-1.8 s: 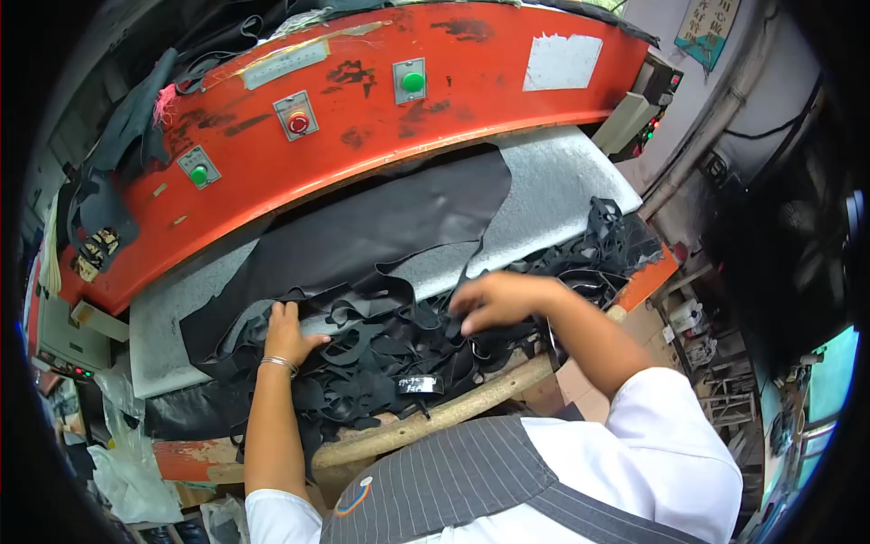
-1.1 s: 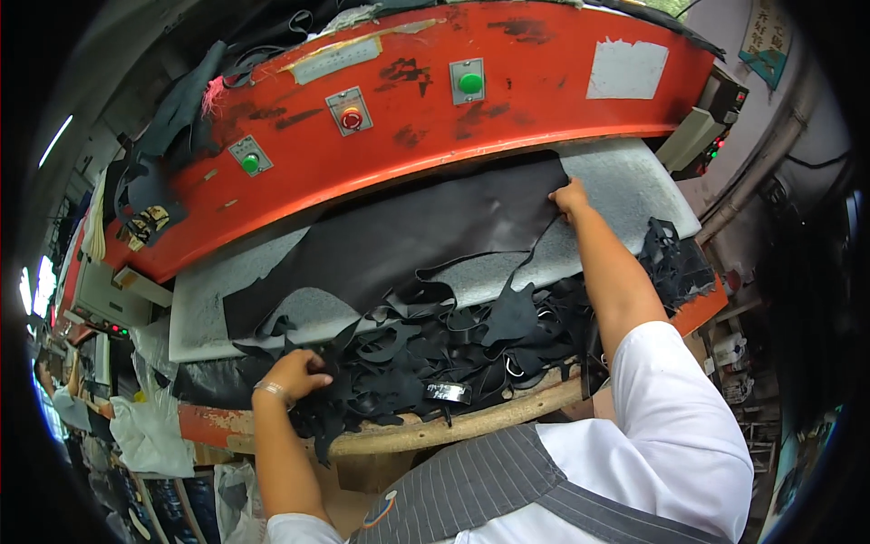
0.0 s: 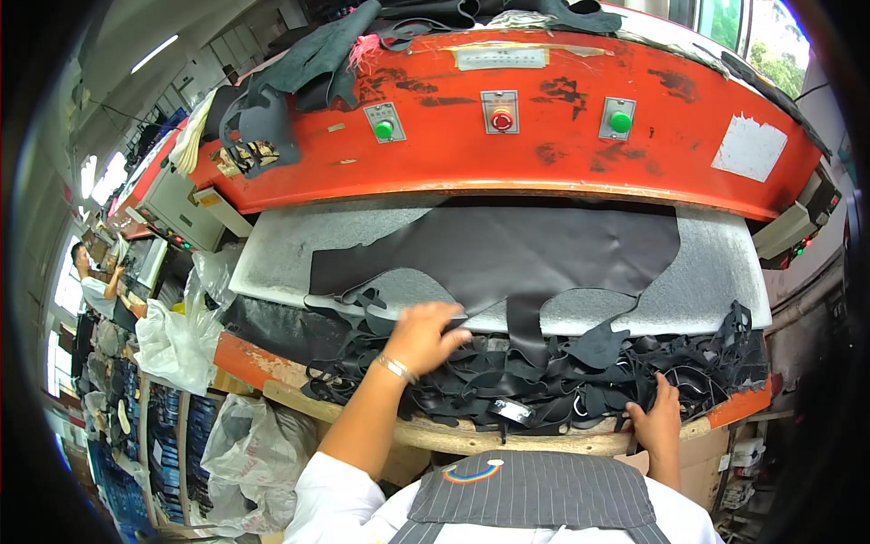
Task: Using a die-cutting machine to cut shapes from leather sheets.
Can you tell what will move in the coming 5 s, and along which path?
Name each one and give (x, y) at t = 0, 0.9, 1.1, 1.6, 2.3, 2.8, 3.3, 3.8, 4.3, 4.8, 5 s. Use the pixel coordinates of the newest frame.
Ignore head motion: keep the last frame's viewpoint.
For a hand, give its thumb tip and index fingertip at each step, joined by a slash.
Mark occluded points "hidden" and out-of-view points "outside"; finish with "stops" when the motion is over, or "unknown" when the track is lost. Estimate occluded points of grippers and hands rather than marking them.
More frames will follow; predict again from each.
curved metal cutting die: (642, 405) (574, 265) (500, 247) (475, 266) (487, 260) stops
dark leather offcut bunch with holes: (261, 129) (261, 129) (261, 129) (261, 129) (261, 129) (261, 129) (261, 129) (261, 129) (261, 129) (284, 251) (281, 246)
left hand: (464, 337)/(457, 308) (463, 331)/(456, 296) (472, 334)/(461, 295) (475, 321)/(464, 307) (472, 319)/(461, 305) (342, 245)/(346, 250) (436, 454)/(434, 443) (435, 444)/(432, 437) (352, 319)/(328, 297) (324, 280)/(320, 225) (333, 287)/(355, 237)
right hand: (632, 411)/(662, 375) (556, 353)/(575, 287) (520, 307)/(502, 270) (510, 298)/(483, 268) (495, 297)/(514, 275) (687, 192)/(724, 193) (520, 471)/(534, 445) (540, 464)/(543, 437) (504, 362)/(504, 342) (527, 382)/(533, 361) (505, 411)/(520, 391)

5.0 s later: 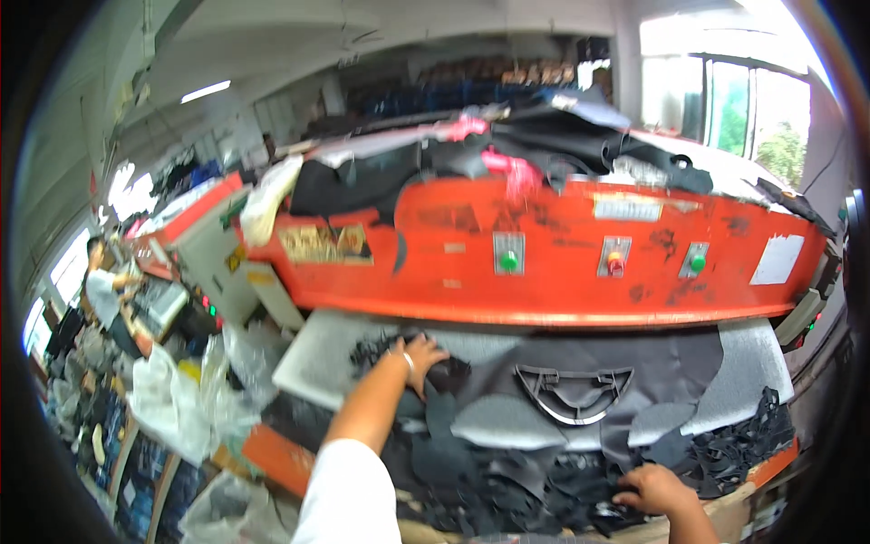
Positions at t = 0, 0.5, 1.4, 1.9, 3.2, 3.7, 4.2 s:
curved metal cutting die: (572, 392) (572, 392) (572, 392) (567, 367) (524, 359) stops
dark leather offcut bunch with holes: (415, 362) (295, 253) (372, 129) (330, 224) stops
left hand: (420, 403)/(446, 354) (329, 267)/(310, 239) (403, 147)/(393, 116) (485, 354)/(491, 339) (471, 378)/(463, 365) (469, 369)/(466, 358) (473, 374)/(469, 361)
right hand: (614, 504)/(622, 487) (576, 501)/(589, 491) (572, 474)/(583, 470) (519, 380)/(511, 371) (566, 344)/(569, 348) (581, 383)/(586, 363) (589, 377)/(590, 364)

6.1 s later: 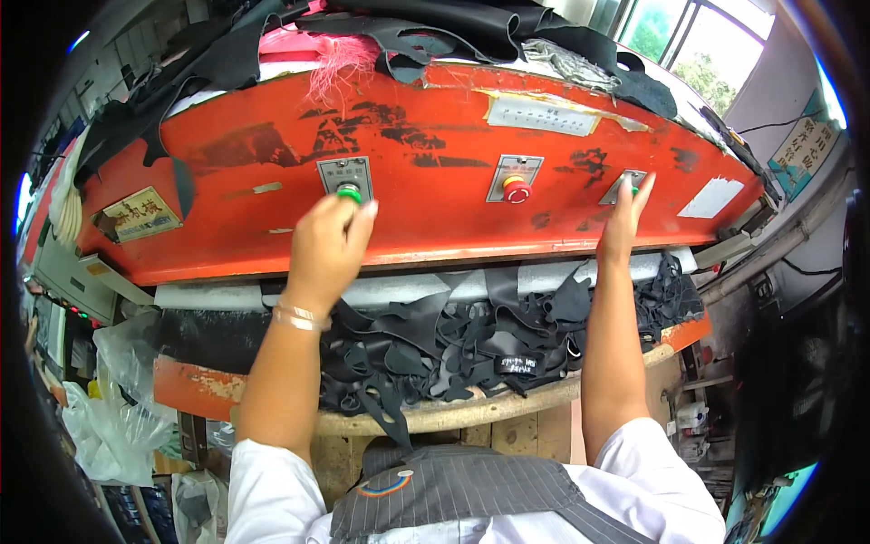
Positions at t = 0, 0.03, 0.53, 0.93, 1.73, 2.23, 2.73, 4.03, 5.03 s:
curved metal cutting die: hidden hidden hidden (419, 229) (465, 228) (589, 246) (555, 236) (502, 222) (491, 229)
left hand: (380, 218)/(359, 238) (382, 235)/(362, 255) (430, 419)/(425, 416) (409, 375)/(402, 370) (337, 259)/(341, 241) (438, 271)/(433, 261) (487, 288)/(475, 279) (465, 259)/(454, 243) (438, 239)/(430, 228)
right hand: (623, 184)/(649, 181) (625, 200)/(649, 190) (461, 431)/(460, 412) (461, 394)/(455, 372) (443, 255)/(441, 237) (577, 272)/(575, 253) (540, 261)/(535, 245) (515, 247)/(521, 217) (529, 273)/(528, 238)

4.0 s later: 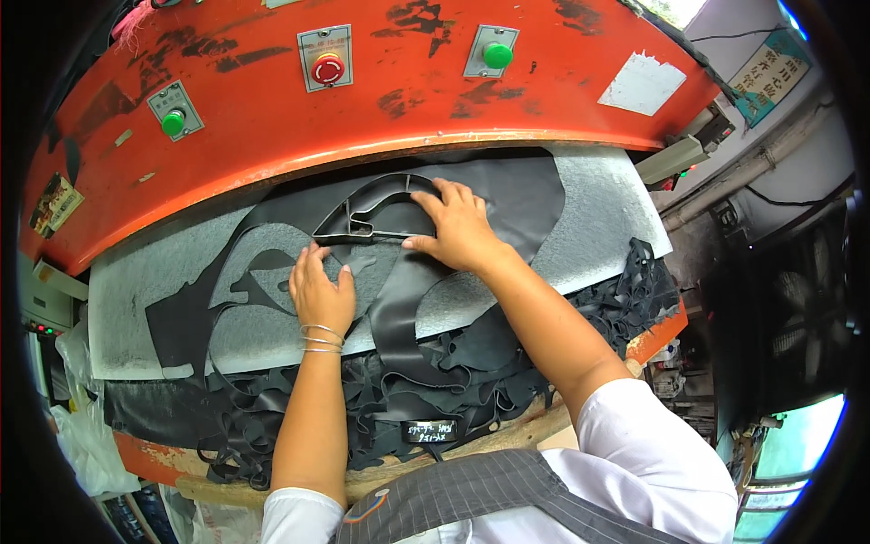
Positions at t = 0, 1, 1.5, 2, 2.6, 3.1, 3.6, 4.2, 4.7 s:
curved metal cutting die: (387, 211) (374, 220) (370, 214) (375, 215) (355, 217) (368, 238) (358, 210) (347, 205) (350, 205)
left hand: (342, 270)/(324, 250) (307, 244)/(294, 231) (287, 223)/(282, 217) (289, 230)/(283, 222) (292, 228)/(286, 222) (298, 233)/(294, 223) (283, 222)/(265, 181) (278, 219)/(267, 183) (273, 217)/(261, 185)
right hand: (412, 245)/(420, 195) (437, 278)/(432, 227) (439, 285)/(445, 222) (436, 290)/(443, 229) (353, 220)/(335, 208) (371, 230)/(365, 224) (378, 187)/(389, 183) (381, 249)/(402, 204) (375, 247)/(403, 211)

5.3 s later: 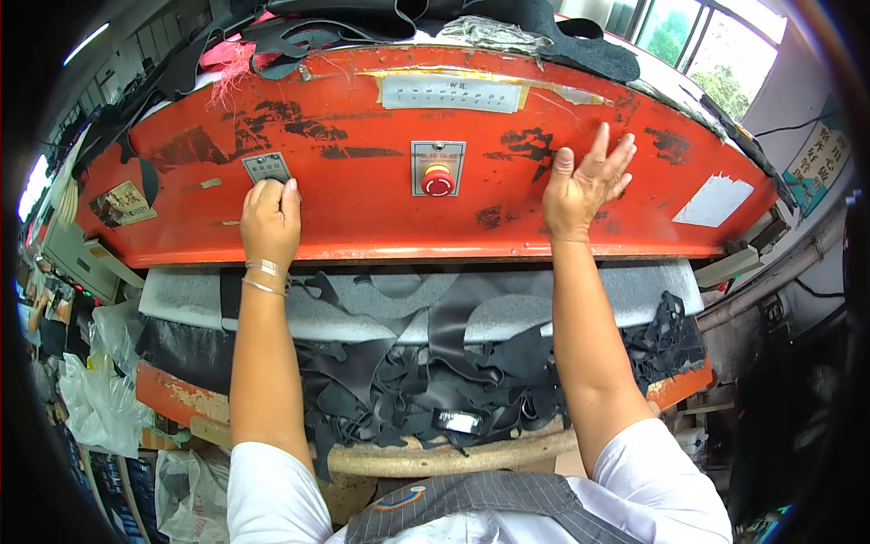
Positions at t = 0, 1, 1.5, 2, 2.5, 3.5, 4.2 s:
curved metal cutting die: hidden (440, 237) (443, 201) (493, 200) (548, 248) (534, 243) (539, 240)
left hand: (289, 181)/(280, 201) (418, 437)/(405, 443) (370, 225)/(359, 201) (376, 226)/(366, 206) (426, 239)/(421, 215) (460, 251)/(464, 222) (461, 251)/(463, 218)
right hand: (556, 148)/(608, 129) (520, 450)/(516, 434) (412, 242)/(414, 228) (498, 248)/(495, 228) (548, 288)/(546, 275) (545, 285)/(565, 260) (545, 287)/(565, 263)

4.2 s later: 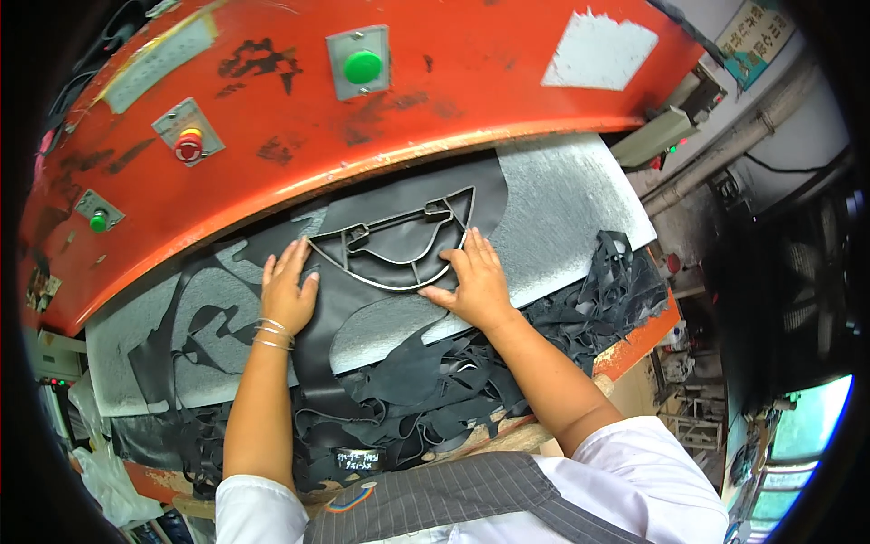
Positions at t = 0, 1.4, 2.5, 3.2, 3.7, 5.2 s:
curved metal cutting die: (397, 241) hidden (440, 188) (436, 209) (444, 200) (438, 196)
left hand: (312, 277)/(302, 237) (473, 485)/(459, 479) (333, 284)/(309, 254) (395, 277)/(383, 266) stops
right hand: (425, 293)/(446, 254) (513, 454)/(509, 445) (419, 174)/(405, 171) (461, 170)/(462, 168) (508, 210)/(499, 170) (496, 186)/(484, 159)

